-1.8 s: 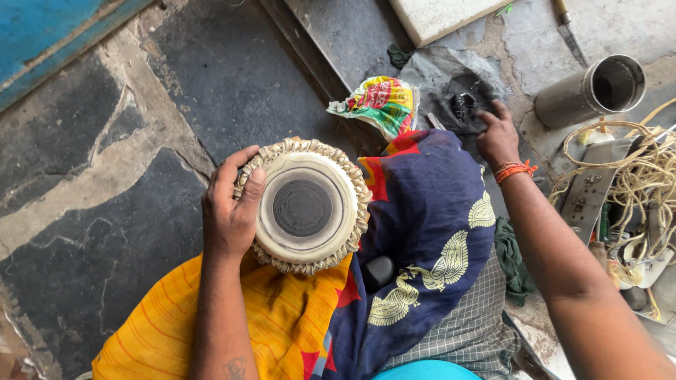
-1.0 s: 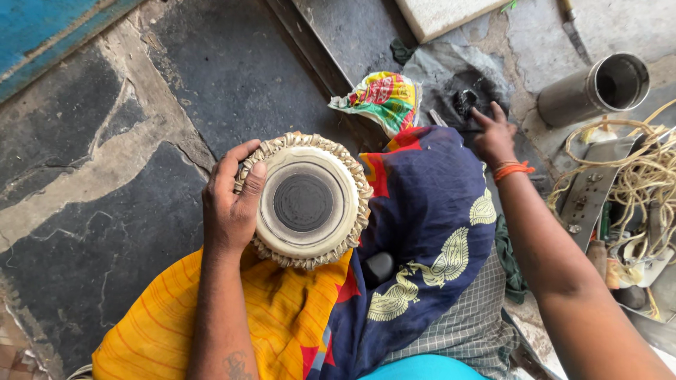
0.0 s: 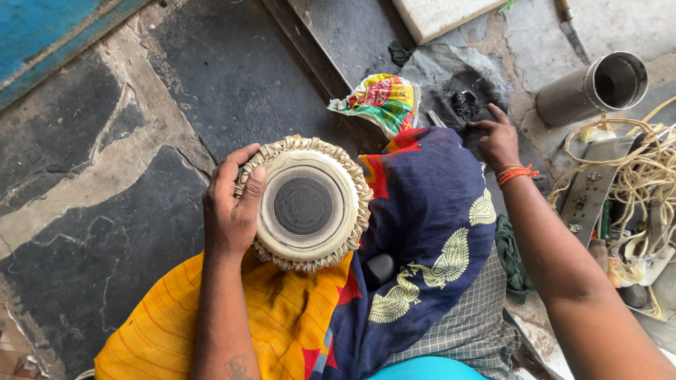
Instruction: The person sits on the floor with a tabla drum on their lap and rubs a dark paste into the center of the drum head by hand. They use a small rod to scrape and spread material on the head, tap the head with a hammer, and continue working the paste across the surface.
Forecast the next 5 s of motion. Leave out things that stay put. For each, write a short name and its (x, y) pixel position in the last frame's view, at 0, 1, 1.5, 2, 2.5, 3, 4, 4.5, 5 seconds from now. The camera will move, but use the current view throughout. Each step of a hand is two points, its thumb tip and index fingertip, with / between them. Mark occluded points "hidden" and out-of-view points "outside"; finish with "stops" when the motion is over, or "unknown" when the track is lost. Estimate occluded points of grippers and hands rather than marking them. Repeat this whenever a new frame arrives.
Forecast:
small tabla drum with black center: (303, 205) (304, 204) (307, 204) (305, 206) (292, 215) (292, 215) (304, 216) (302, 211) (308, 219)
left hand: (260, 168)/(255, 147) (261, 167)/(257, 147) (263, 168)/(253, 152) (274, 184)/(239, 159) outside/(375, 313) outside/(250, 370) (290, 158)/(293, 141) (265, 162)/(261, 152) (289, 148)/(300, 138)
right hand: (480, 129)/(464, 111) (476, 129)/(469, 101) (483, 124)/(473, 108) (489, 124)/(482, 107) (494, 126)/(487, 119) (469, 147)/(449, 130) (325, 285)/(301, 232) (330, 242)/(308, 201) (331, 276)/(309, 221)

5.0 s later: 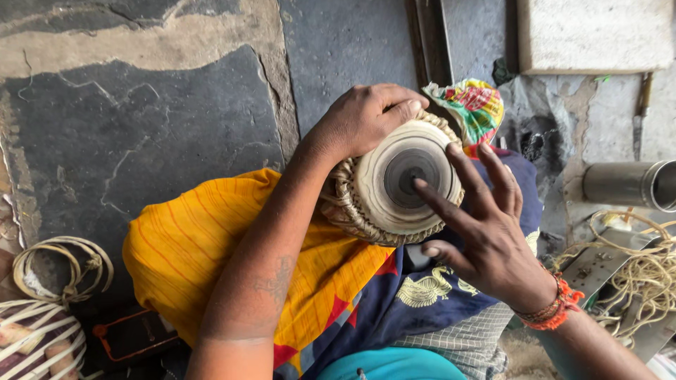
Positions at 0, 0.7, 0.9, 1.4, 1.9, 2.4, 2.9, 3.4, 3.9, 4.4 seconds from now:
left hand: (413, 104)/(418, 100) (411, 102)/(418, 100) (404, 102)/(410, 97) (408, 105)/(415, 103) (408, 106)/(415, 104) (409, 104)/(417, 99) (395, 98)/(385, 95) (406, 102)/(411, 97) (402, 104)/(410, 99) (413, 109)/(416, 100)
right hand: (420, 239)/(416, 181) (409, 251)/(406, 191) (422, 236)/(425, 180) (416, 248)/(411, 187) (407, 234)/(405, 174) (409, 244)/(413, 184) (553, 179)/(579, 154) (517, 166)/(537, 154) (533, 165)/(535, 161) (464, 231)/(474, 174)

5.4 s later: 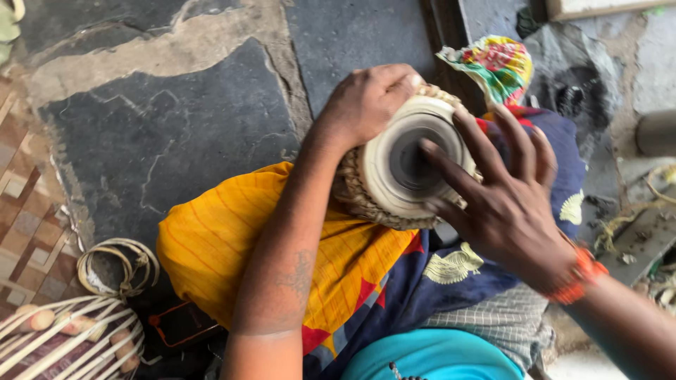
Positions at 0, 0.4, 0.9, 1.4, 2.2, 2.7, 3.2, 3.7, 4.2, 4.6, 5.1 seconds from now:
small tabla drum with black center: (412, 158) (417, 158) (414, 150) (414, 154) (412, 155) (425, 139) (419, 155) stops
left hand: (416, 80)/(416, 80) (414, 79)/(413, 77) (410, 65)/(396, 50) (418, 78)/(423, 77) (415, 77)/(423, 76) (408, 70)/(384, 64) (434, 84)/(434, 71) (424, 80)/(429, 76) stops
right hand: (424, 213)/(424, 154) (428, 214)/(429, 160) (432, 176)/(454, 103) (420, 221)/(414, 159) (418, 203)/(421, 148) (460, 128)/(482, 77) (487, 174)/(492, 97) (437, 219)/(432, 156) (427, 228)/(423, 161) stops

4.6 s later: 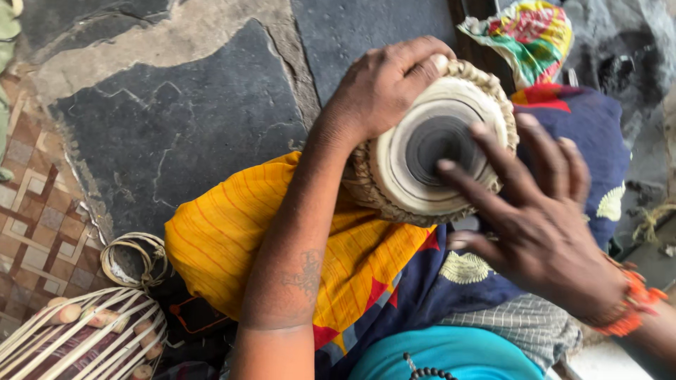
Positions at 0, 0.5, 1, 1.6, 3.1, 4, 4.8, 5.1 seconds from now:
left hand: (441, 60)/(446, 53) (440, 60)/(446, 53) (440, 58)/(443, 45) (451, 52)/(445, 20) (434, 56)/(445, 40) (441, 56)/(447, 39) (435, 55)/(442, 47) (435, 55)/(443, 45)
right hand: (441, 231)/(438, 154) (441, 227)/(437, 158) (449, 214)/(448, 150) (484, 136)/(506, 61) (445, 215)/(429, 154) (468, 159)/(480, 91) (444, 223)/(439, 152) (449, 226)/(443, 154)

